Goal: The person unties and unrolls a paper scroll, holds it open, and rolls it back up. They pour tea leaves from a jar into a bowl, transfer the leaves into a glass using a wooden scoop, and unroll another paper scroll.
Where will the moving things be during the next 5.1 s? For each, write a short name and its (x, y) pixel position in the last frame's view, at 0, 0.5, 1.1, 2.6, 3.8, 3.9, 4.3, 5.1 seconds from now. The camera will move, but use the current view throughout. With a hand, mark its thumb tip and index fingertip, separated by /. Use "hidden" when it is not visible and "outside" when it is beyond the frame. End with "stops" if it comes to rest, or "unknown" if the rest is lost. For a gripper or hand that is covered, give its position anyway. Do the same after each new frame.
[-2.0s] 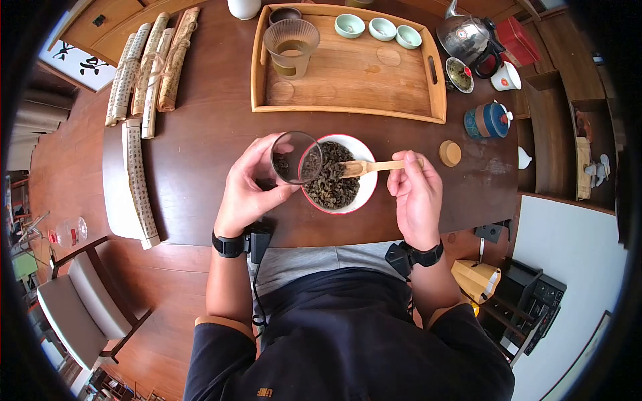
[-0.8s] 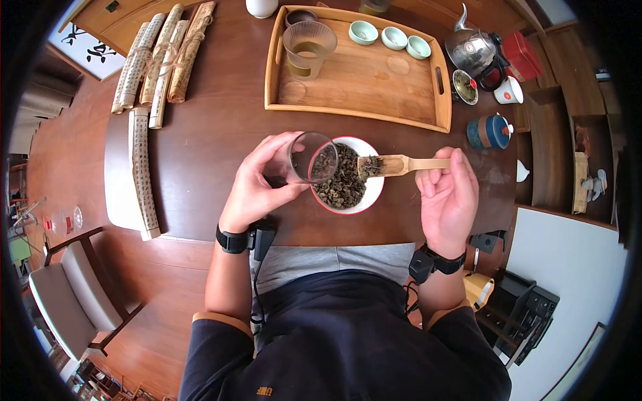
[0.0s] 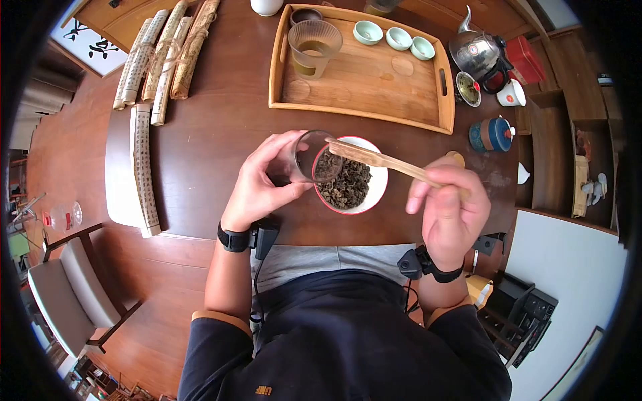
small clear drinking glass: (311, 158) (308, 155) (307, 155) (307, 156) (306, 156) (306, 156) (305, 156) (297, 154)
wooden tea scoop: (389, 163) (373, 194) (392, 177) (395, 178) (391, 177) (392, 177) (388, 174) (392, 172)
right hand: (435, 192)/(419, 173) (411, 191)/(398, 186) (428, 175)/(416, 172) (409, 190)/(410, 181) (420, 169)/(408, 170) (421, 168)/(408, 170) (412, 167)/(401, 167) (443, 224)/(452, 212)

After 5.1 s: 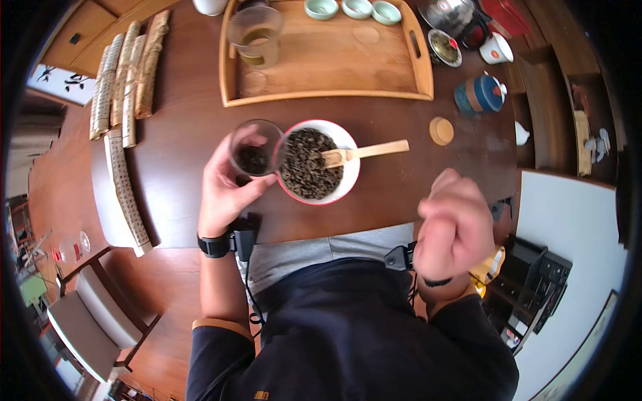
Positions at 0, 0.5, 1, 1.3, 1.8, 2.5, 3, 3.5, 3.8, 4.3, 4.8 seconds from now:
small clear drinking glass: (257, 150) (236, 148) (237, 149) (236, 148) (237, 148) (236, 148) (236, 147) (234, 147) (243, 147) (257, 147) (258, 149)
right hand: (416, 211)/(425, 195) (410, 315)/(421, 302) (400, 344)/(419, 336) (405, 353)/(428, 345) (409, 345)/(436, 335) (410, 363)/(438, 352) (409, 374)/(440, 363) (366, 328)/(407, 327) (440, 363)/(428, 379) (387, 145)/(390, 126) (394, 135)/(380, 140)

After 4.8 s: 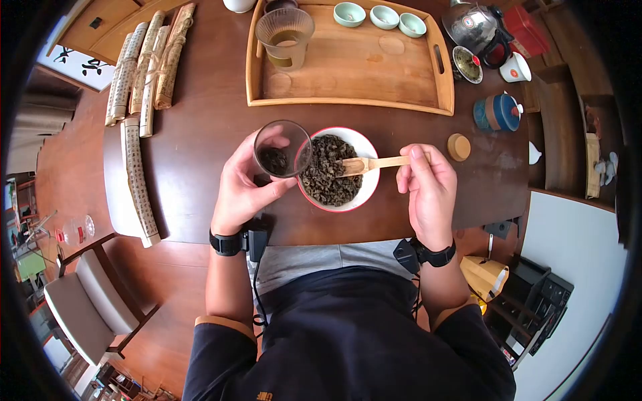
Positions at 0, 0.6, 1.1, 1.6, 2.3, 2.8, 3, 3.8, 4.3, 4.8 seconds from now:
small clear drinking glass: (280, 151) (286, 152) (290, 155) (293, 155) (288, 153) stops
wooden tea scoop: (378, 163) (385, 164) (354, 145) (391, 160) (380, 169) (372, 163) (366, 155) (392, 162) (389, 160) (384, 160)
right hand: (415, 149)/(402, 153) (433, 147)/(416, 152) (439, 131)/(414, 128) (475, 183)/(455, 164) (393, 192)/(391, 178) (391, 181)/(390, 172) (388, 176)/(389, 166) (405, 174)/(409, 166) (417, 153)/(412, 152) (416, 151)/(406, 152)

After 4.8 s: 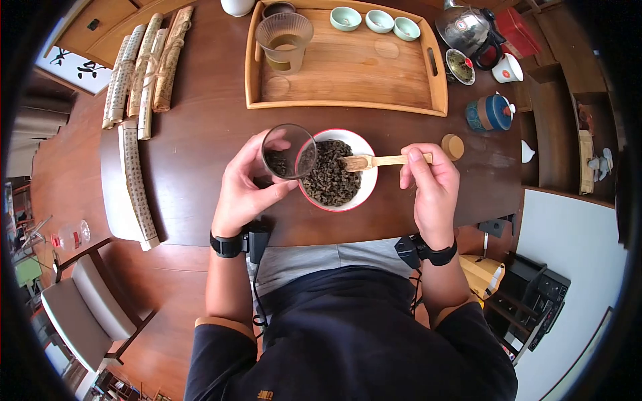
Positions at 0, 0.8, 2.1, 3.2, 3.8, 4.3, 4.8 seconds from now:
wooden tea scoop: (381, 160) (372, 160) (388, 148) (402, 183) (387, 179) (396, 170) (385, 168)
right hand: (412, 151)/(402, 152) (405, 150)/(392, 151) (448, 135)/(427, 132) (435, 176)/(432, 171) (407, 174)/(411, 170) (413, 172)/(417, 165) (410, 171)/(405, 165)

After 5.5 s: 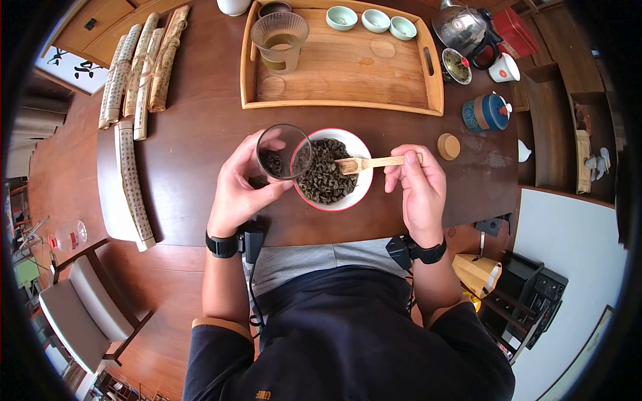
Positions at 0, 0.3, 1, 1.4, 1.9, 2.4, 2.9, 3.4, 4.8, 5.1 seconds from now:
small clear drinking glass: (281, 153) (281, 154) (284, 154) (286, 153) (291, 155) (289, 156) (285, 154) (296, 162) (298, 157) (284, 154)
wooden tea scoop: (373, 162) (370, 163) (371, 162) (382, 162) (371, 144) (383, 167) (369, 182) (374, 176) (369, 164) (373, 163)
right hand: (411, 152)/(393, 152) (408, 151)/(391, 151) (416, 149)/(399, 150) (432, 148)/(412, 148) (443, 130)/(414, 127) (450, 205)/(438, 172) (374, 177)/(383, 172) (389, 182)/(391, 175) (417, 157)/(402, 153) (419, 155)/(403, 154)

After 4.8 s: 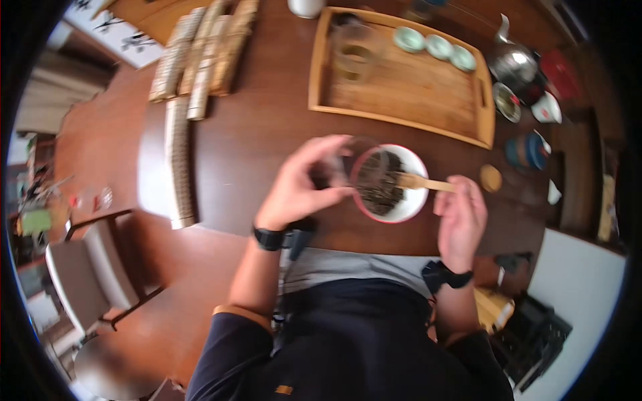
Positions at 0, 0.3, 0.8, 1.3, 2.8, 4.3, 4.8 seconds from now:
small clear drinking glass: (359, 165) (346, 160) (349, 161) (351, 165) (340, 159) stops
wooden tea scoop: (421, 182) (425, 182) (450, 180) (410, 189) (434, 188) (425, 182) (428, 182)
right hand: (465, 183)/(452, 178) (467, 181)/(453, 178) (499, 175)/(481, 171) (450, 228)/(445, 205) (451, 203)/(448, 193) (461, 180)/(446, 177) (470, 180)/(455, 179)

